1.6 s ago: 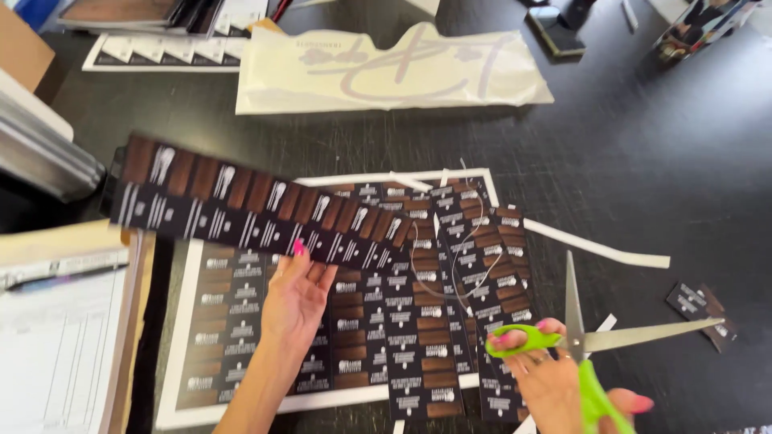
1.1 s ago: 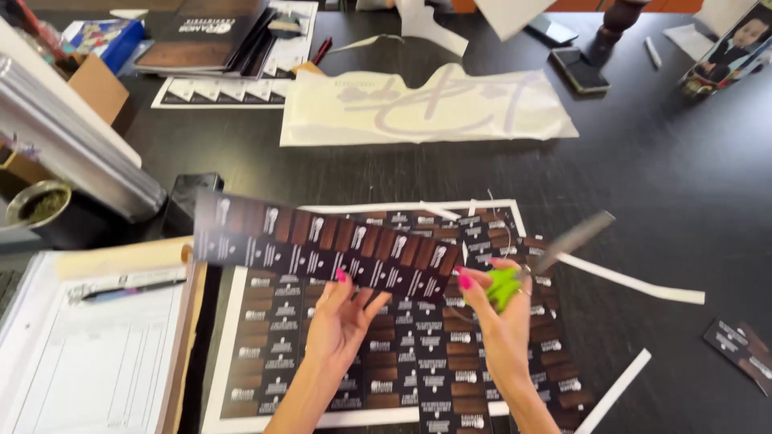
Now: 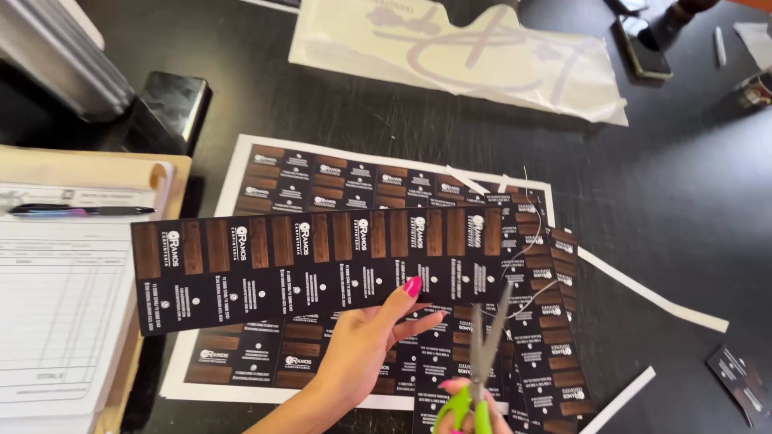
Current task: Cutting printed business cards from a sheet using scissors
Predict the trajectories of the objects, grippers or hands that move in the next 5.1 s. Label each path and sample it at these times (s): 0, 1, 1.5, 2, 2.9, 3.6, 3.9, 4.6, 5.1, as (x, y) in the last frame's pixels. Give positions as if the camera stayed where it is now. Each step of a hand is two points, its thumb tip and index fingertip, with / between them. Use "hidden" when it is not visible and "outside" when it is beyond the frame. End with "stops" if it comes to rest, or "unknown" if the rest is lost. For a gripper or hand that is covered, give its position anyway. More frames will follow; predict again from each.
green-handled scissors: (476, 386) (457, 375) (456, 373) (455, 372) (453, 373) (455, 375) (455, 374) (465, 371) (465, 369)
strip of printed business cards: (320, 265) (337, 274) (335, 272) (334, 275) (337, 276) (337, 280) (338, 281) (350, 291) (351, 291)
left hand: (419, 289)/(384, 332) (426, 307)/(439, 318) (423, 306)/(439, 311) (430, 308)/(434, 330) (431, 311)/(435, 331) (435, 315)/(437, 336) (439, 316)/(401, 354) (441, 330)/(449, 350) (443, 329)/(450, 350)
right hand: (480, 397)/(445, 388) (422, 404)/(426, 368) (424, 403)/(426, 367) (421, 399)/(425, 371) (420, 395)/(420, 378) (423, 399)/(424, 387) (424, 396)/(425, 386) (430, 395)/(427, 367) (430, 391)/(427, 364)

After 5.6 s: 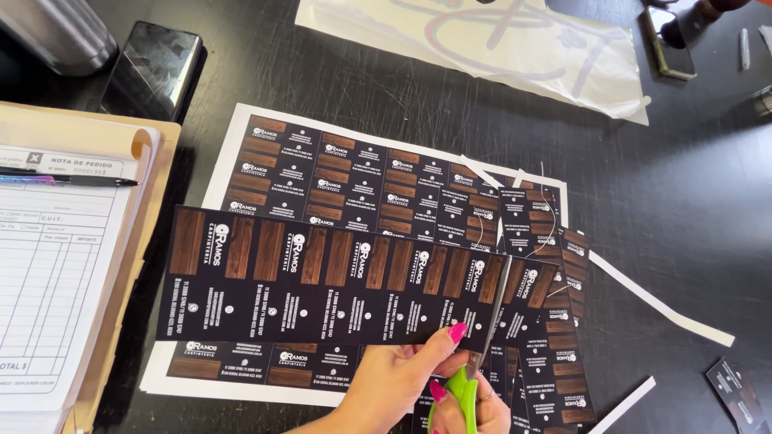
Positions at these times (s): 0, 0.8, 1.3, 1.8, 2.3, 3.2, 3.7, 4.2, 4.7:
green-handled scissors: (472, 368) (530, 358) (523, 352) (458, 363) (456, 358) (454, 356) (454, 356) (455, 358) (468, 353)
strip of printed business cards: (359, 283) (334, 276) (359, 246) (379, 258) (380, 257) (382, 259) (383, 261) (386, 260) (397, 270)
left hand: (465, 331)/(468, 355) (456, 327)/(420, 364) (434, 291)/(393, 340) (438, 303)/(450, 318) (436, 301)/(444, 322) (439, 308)/(451, 315) (442, 306)/(442, 333) (446, 309)/(434, 338) (452, 324)/(453, 341)
right hand: (438, 386)/(437, 362) (476, 376)/(486, 346) (509, 366)/(480, 355) (417, 400)/(424, 362) (419, 392)/(424, 355) (419, 385)/(420, 364) (423, 392)/(419, 366) (417, 380)/(419, 366) (430, 374)/(431, 348)

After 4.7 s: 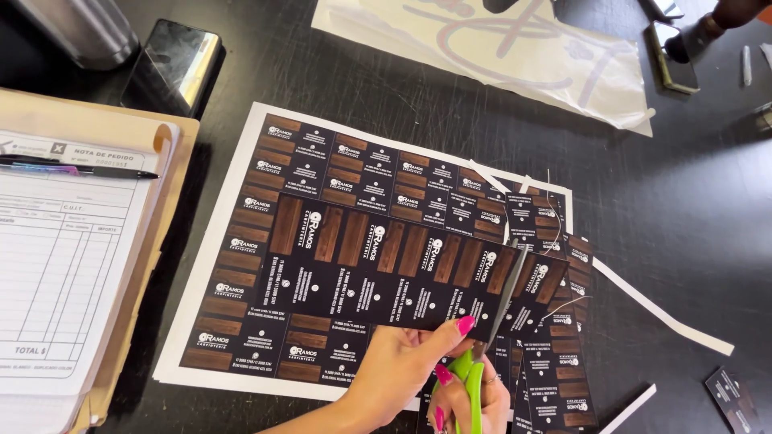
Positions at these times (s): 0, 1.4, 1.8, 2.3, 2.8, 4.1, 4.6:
green-handled scissors: (478, 356) (503, 364) (458, 357) (460, 356) (461, 356) (472, 352) (474, 352)
strip of printed business cards: (413, 272) (405, 248) (426, 258) (426, 262) (427, 265) (437, 274) (439, 275)
left hand: (466, 326)/(467, 343) (441, 287)/(420, 329) (449, 298)/(456, 315) (450, 301)/(459, 317) (453, 304)/(461, 339) (466, 321)/(469, 349) (467, 320)/(467, 350)
right hand: (440, 375)/(441, 350) (497, 365)/(462, 367) (422, 391)/(432, 348) (423, 386)/(434, 348) (423, 383)/(426, 356) (434, 368)/(438, 345) (437, 375)/(439, 347)

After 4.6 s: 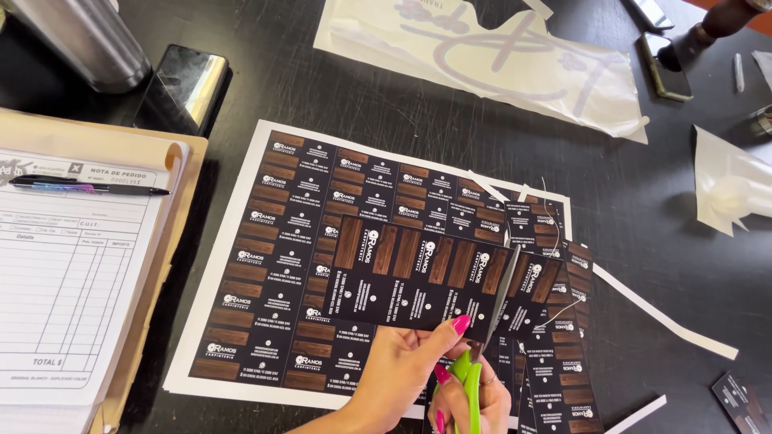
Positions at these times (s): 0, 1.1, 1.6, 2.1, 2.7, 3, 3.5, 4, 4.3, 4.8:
green-handled scissors: (475, 354) (577, 326) (456, 354) (458, 352) (457, 357) (457, 357) (458, 357) (473, 353) (472, 353) (466, 347)
strip of printed business cards: (439, 278) (460, 269) (445, 263) (447, 264) (449, 267) (450, 269) (450, 271) (467, 287) (463, 286) (441, 281)
left hand: (467, 322)/(467, 351) (452, 299)/(405, 342) (443, 296)/(432, 324) (443, 297)/(444, 321) (447, 298)/(429, 325) (447, 299)/(428, 323) (452, 307)/(431, 331) (463, 320)/(467, 354) (464, 321)/(457, 354) (461, 315)/(440, 341)
right hand: (440, 378)/(441, 351) (548, 330)/(531, 320) (420, 392)/(425, 354) (424, 387)/(426, 351) (425, 387)/(423, 363) (424, 386)/(423, 365) (426, 389)/(424, 364) (436, 371)/(436, 349) (437, 375)/(437, 353) (433, 365)/(428, 356)

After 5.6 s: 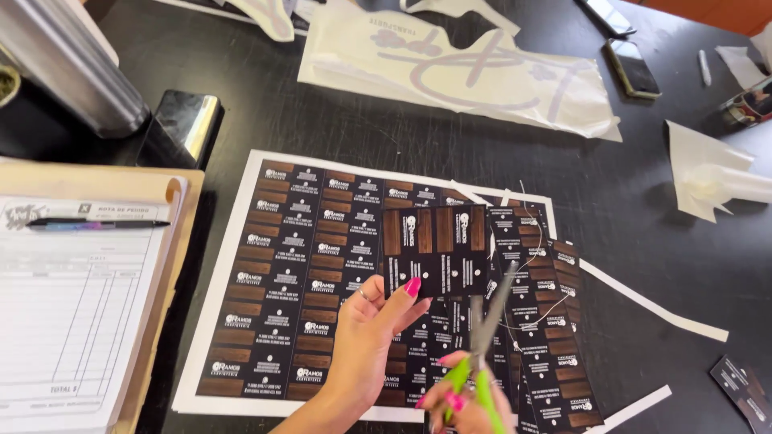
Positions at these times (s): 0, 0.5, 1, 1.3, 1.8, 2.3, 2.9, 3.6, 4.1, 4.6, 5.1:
green-handled scissors: (476, 358) (440, 350) (441, 347) (441, 349) (439, 349) (440, 350) (456, 343) (454, 342) (443, 336) (578, 431) (640, 399)
strip of printed business cards: (435, 251) (440, 262) (443, 263) (442, 265) (441, 265) (442, 265) (454, 282) (448, 283) (423, 279) hidden hidden
bunch of cut business cards: hidden hidden hidden hidden hidden hidden hidden hidden hidden (482, 313) (518, 325)
left hand: (414, 289)/(382, 315) (419, 295)/(401, 311) (421, 296)/(405, 309) (422, 298)/(399, 315) (422, 296)/(399, 314) (423, 298)/(395, 318) (440, 313)/(414, 333) (438, 313)/(412, 332) (429, 306)/(403, 322) (447, 323)/(440, 336) (540, 348)/(527, 283)
right hand: (459, 370)/(446, 357) (407, 384)/(407, 352) (405, 378)/(410, 348) (406, 378)/(411, 356) (407, 374)/(409, 362) (406, 375)/(410, 366) (423, 369)/(425, 347) (422, 373)/(418, 350) (411, 362)/(410, 353) outside/(539, 432) (634, 429)/(602, 392)

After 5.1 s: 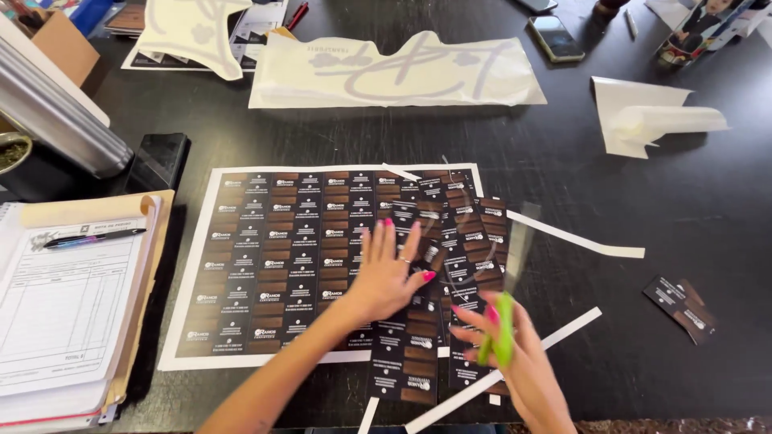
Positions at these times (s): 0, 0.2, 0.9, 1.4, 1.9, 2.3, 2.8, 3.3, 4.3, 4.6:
green-handled scissors: (507, 295) (485, 270) (460, 243) (460, 257) (430, 243) (392, 230) (368, 217) (675, 282) (508, 279) (519, 275)
bunch of cut business cards: (416, 259) (420, 258) (402, 271) (381, 278) (362, 298) (338, 242) (329, 234) (605, 271) (710, 290) (710, 290)
strip of printed business cards: (416, 301) (416, 301) (416, 301) (416, 301) (416, 301) (416, 301) (416, 301) (428, 303) (455, 285) (459, 288)
thin white paper offcut: (368, 415) (368, 415) (368, 415) (368, 415) (368, 415) (368, 415) (368, 415) (374, 393) (388, 339) (370, 350)
left hand: (428, 271)/(415, 222) (418, 259)/(404, 219) (390, 289)/(397, 231) (366, 305)/(379, 261) (335, 300)/(348, 279) (322, 250)/(329, 242) (335, 237)/(339, 229) (431, 408)/(451, 336) (419, 430)/(418, 369) (362, 354)/(355, 303)
right hand: (497, 317)/(483, 298) (465, 292)/(467, 278) (444, 268)/(451, 252) (445, 278)/(448, 266) (416, 283)/(428, 252) (373, 271)/(387, 234) (351, 250)/(363, 220) (632, 308)/(673, 288) (466, 308)/(487, 290) (476, 316)/(501, 296)

